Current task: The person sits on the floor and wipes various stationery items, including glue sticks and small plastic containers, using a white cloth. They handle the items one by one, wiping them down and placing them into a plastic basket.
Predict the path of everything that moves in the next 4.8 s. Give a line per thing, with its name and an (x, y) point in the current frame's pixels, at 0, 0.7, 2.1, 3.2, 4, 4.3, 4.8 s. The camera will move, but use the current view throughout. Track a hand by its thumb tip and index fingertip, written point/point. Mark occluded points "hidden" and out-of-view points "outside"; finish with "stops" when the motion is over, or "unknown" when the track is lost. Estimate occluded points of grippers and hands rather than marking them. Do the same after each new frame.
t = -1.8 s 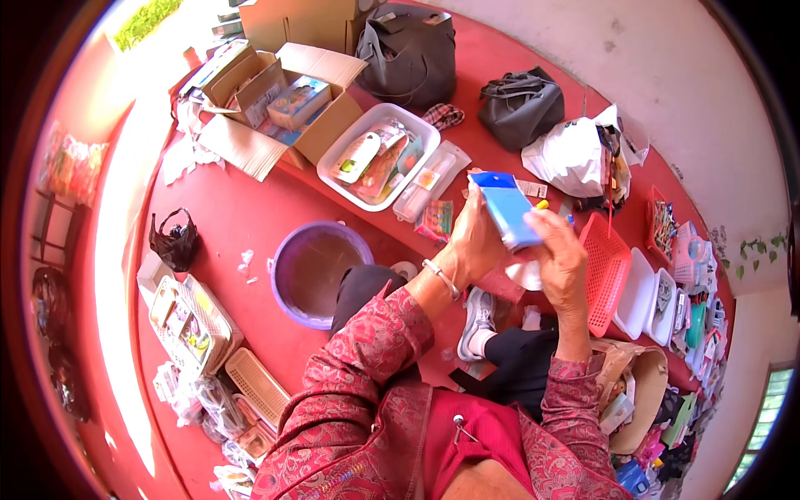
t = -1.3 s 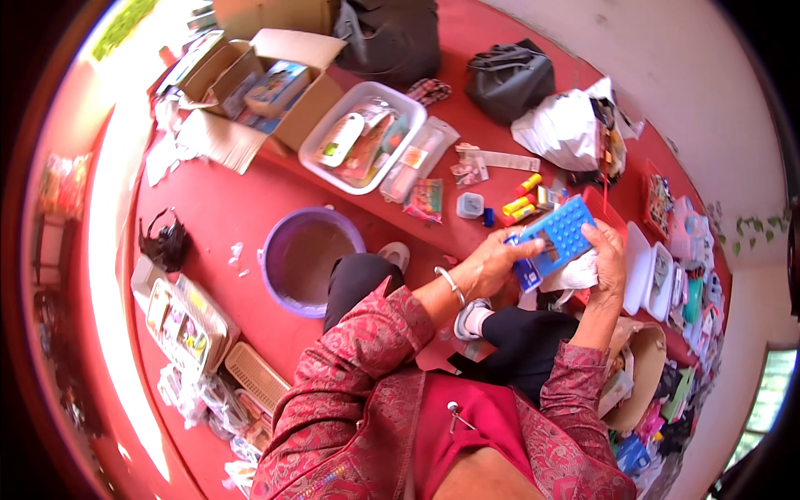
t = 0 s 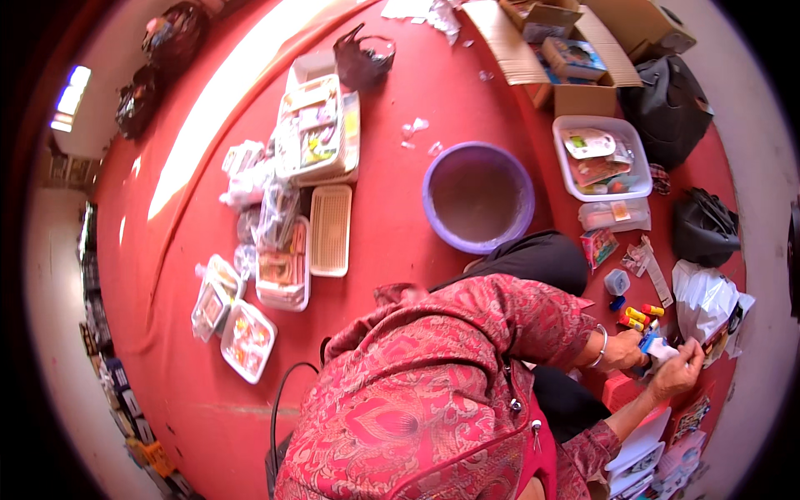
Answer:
blue stationery package: (650, 346) (614, 296) (651, 298) (641, 208) (593, 175) stops
white wiping cloth: (664, 352) (623, 279) (629, 353) (639, 254) (579, 211) stops
left hand: (652, 362)/(650, 362) (615, 304)/(611, 305) (635, 294)/(632, 290) (535, 373)/(531, 366) (550, 372)/(556, 370) (545, 373)/(556, 369) (561, 369)/(568, 365)
right hand: (692, 340)/(692, 339) (637, 288)/(642, 281) (637, 342)/(632, 342) (654, 224)/(647, 227) (596, 185)/(613, 183) (578, 190)/(587, 178) (576, 177)/(574, 179)

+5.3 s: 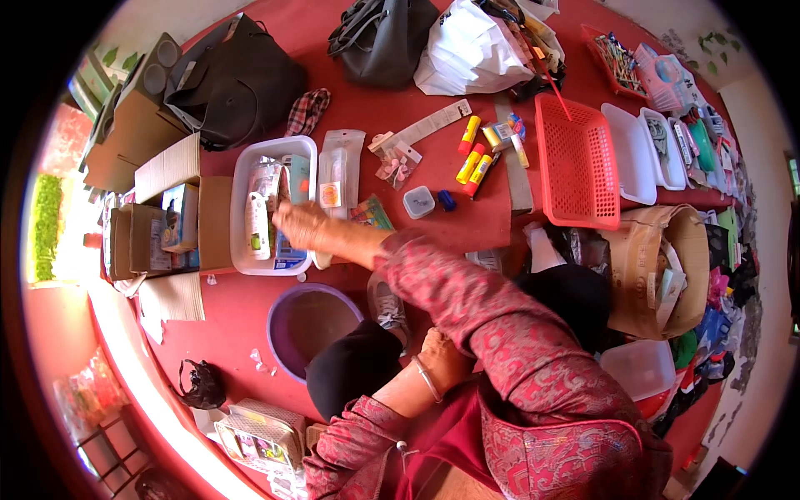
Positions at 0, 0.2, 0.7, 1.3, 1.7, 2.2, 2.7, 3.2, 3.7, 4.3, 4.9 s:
white wiping cloth: (322, 259) (403, 178) (424, 186) (499, 147) (555, 246) (567, 225) (485, 262) (578, 217) (556, 250) (540, 256) (552, 254)
clear packet of pink flower clips: (398, 164) (395, 162) (391, 160) (471, 119) (521, 224) (531, 224) (525, 220) (519, 217) (519, 218) (513, 224) (468, 214)
left hand: (482, 350)/(486, 327) (471, 354)/(467, 338) (473, 345)/(467, 333) (473, 237)/(480, 231) (440, 224)/(483, 215) (501, 250)/(513, 228) (502, 255)/(514, 229) (492, 247)/(500, 215) (487, 249)/(490, 206) (484, 249)/(504, 199) (485, 257)/(474, 196)
right hand: (287, 229)/(282, 223) (375, 145)/(382, 145) (399, 151)/(410, 145) (489, 101)/(483, 96) (530, 193)/(536, 186) (542, 172)/(545, 165) (466, 219)/(464, 206) (584, 129)/(554, 158) (534, 184)/(520, 185) (520, 191)/(506, 190) (576, 189)/(569, 195)

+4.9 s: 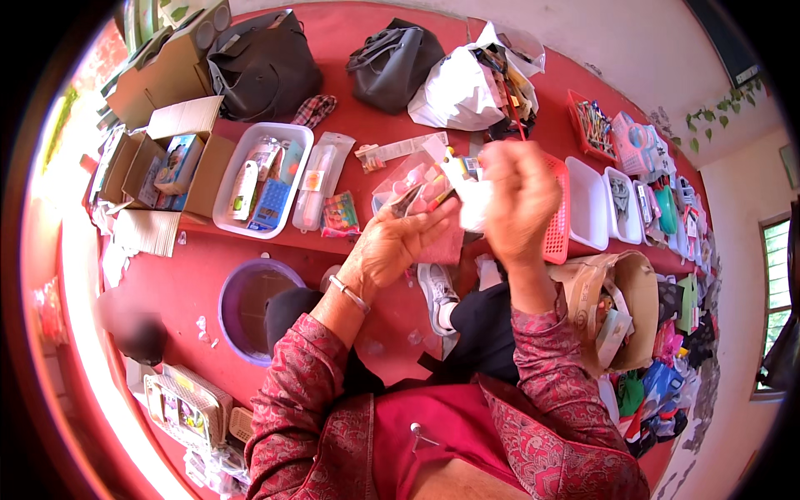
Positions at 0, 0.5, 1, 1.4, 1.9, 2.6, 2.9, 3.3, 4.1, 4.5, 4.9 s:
white wiping cloth: (472, 199) (485, 208) (494, 215) (438, 230) (447, 223) (458, 215) (448, 246) (485, 230) (488, 223) (459, 225) (369, 193)
clear packet of pink flower clips: (419, 185) (427, 194) (435, 204) (410, 189) (410, 214) (411, 249) (429, 269) (424, 254) (429, 222) (422, 194) (331, 172)
left hand: (426, 218)/(427, 177) (425, 244)/(437, 229) (418, 240)/(441, 209) (406, 192)/(421, 179) (442, 257)/(450, 244) (417, 258)/(427, 242) (435, 274)/(442, 261) (425, 262)/(437, 247) (408, 232)/(417, 231) (413, 236)/(418, 250) (416, 336)/(412, 332)
right hand: (489, 148)/(488, 159) (391, 185)/(398, 185) (473, 152)/(463, 164) (438, 170)/(435, 173) (389, 213)/(399, 213) (456, 167)/(462, 172) (419, 202)/(425, 203) (457, 178)/(458, 190) (473, 170)/(465, 186) (442, 182)/(437, 186) (345, 156)/(342, 163)

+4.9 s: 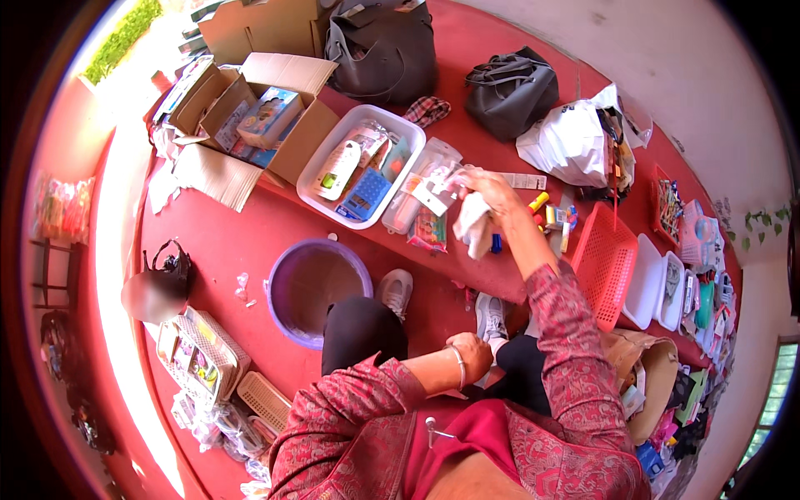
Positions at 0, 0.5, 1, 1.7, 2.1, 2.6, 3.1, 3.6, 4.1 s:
white wiping cloth: (474, 221) (407, 181) (399, 204) (450, 209) (537, 239) (454, 259) (464, 253) (477, 245) (529, 255)
clear packet of pink flower clips: (440, 185) (384, 157) (387, 146) (386, 153) stops
pack of colorful markers: (429, 230) (429, 230) (429, 230) (429, 230) (429, 230) (433, 218) (435, 224) (444, 209) (500, 209)
left hand: (472, 367)/(468, 361) (463, 374)/(459, 366) (473, 364)/(470, 361) (463, 365)/(459, 361) (468, 364)/(467, 359) (470, 379)/(466, 361) (501, 358)/(495, 346) (492, 368)/(494, 341) (478, 295)/(470, 298)
right hand: (462, 176)/(456, 182) (405, 157)/(400, 152) (389, 166)/(388, 158) (444, 168)/(442, 168) (516, 217)/(520, 215) (416, 234)/(422, 231) (436, 243)/(436, 233) (464, 207)/(469, 202) (516, 213)/(512, 212)

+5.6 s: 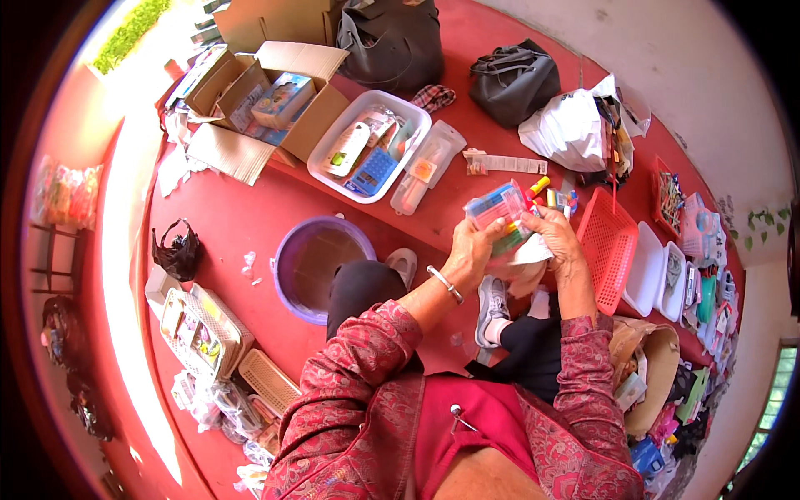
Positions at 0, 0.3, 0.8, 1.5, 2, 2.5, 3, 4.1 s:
white wiping cloth: (530, 256) (553, 239) (482, 182) (403, 190) (403, 177) (566, 252) hidden (557, 252)
pack of colorful markers: (500, 217) (546, 196) (451, 156) (397, 132) stops
small clear square plastic container: (480, 212) (480, 212) (480, 212) (480, 212) (480, 212) (480, 212) (470, 210) (546, 192)
left hand: (505, 219)/(509, 218) (523, 257)/(514, 270) (478, 341)/(482, 326) (490, 336)/(501, 316) (470, 345)/(477, 332) (476, 335)/(472, 334) (479, 337)/(477, 330) (513, 229)/(502, 200)
right hand: (525, 213)/(517, 209) (563, 193)/(561, 188) (464, 145)/(466, 141) (391, 152)/(389, 140) (393, 132)/(397, 123) (555, 220)/(560, 221) (472, 218)/(474, 199) (577, 195)/(544, 180)

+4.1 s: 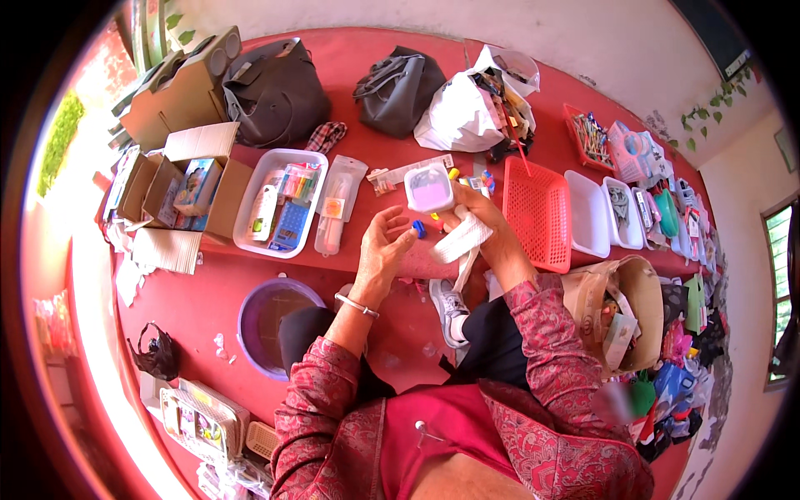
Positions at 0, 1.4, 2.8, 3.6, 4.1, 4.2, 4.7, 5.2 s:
white wiping cloth: (462, 239) (473, 261) (475, 259) (470, 260) (457, 260) (455, 260) (459, 257) (469, 259)
small clear square plastic container: (429, 187) (426, 222) (430, 224) (429, 213) (423, 209) (422, 209) (422, 213) (431, 224)
left hand: (417, 233)/(402, 209) (406, 232)/(428, 206) (392, 208)/(423, 206) (434, 234)/(422, 197) (426, 226)/(422, 196) (423, 224)/(422, 194) (431, 229)/(425, 197) (433, 238)/(433, 206)
right hand: (460, 177)/(427, 176) (443, 248)/(430, 186) (447, 237)/(431, 204) (450, 182)/(430, 203) (444, 188)/(429, 214) (445, 189)/(431, 218) (434, 223)/(433, 192) (441, 225)/(434, 196)

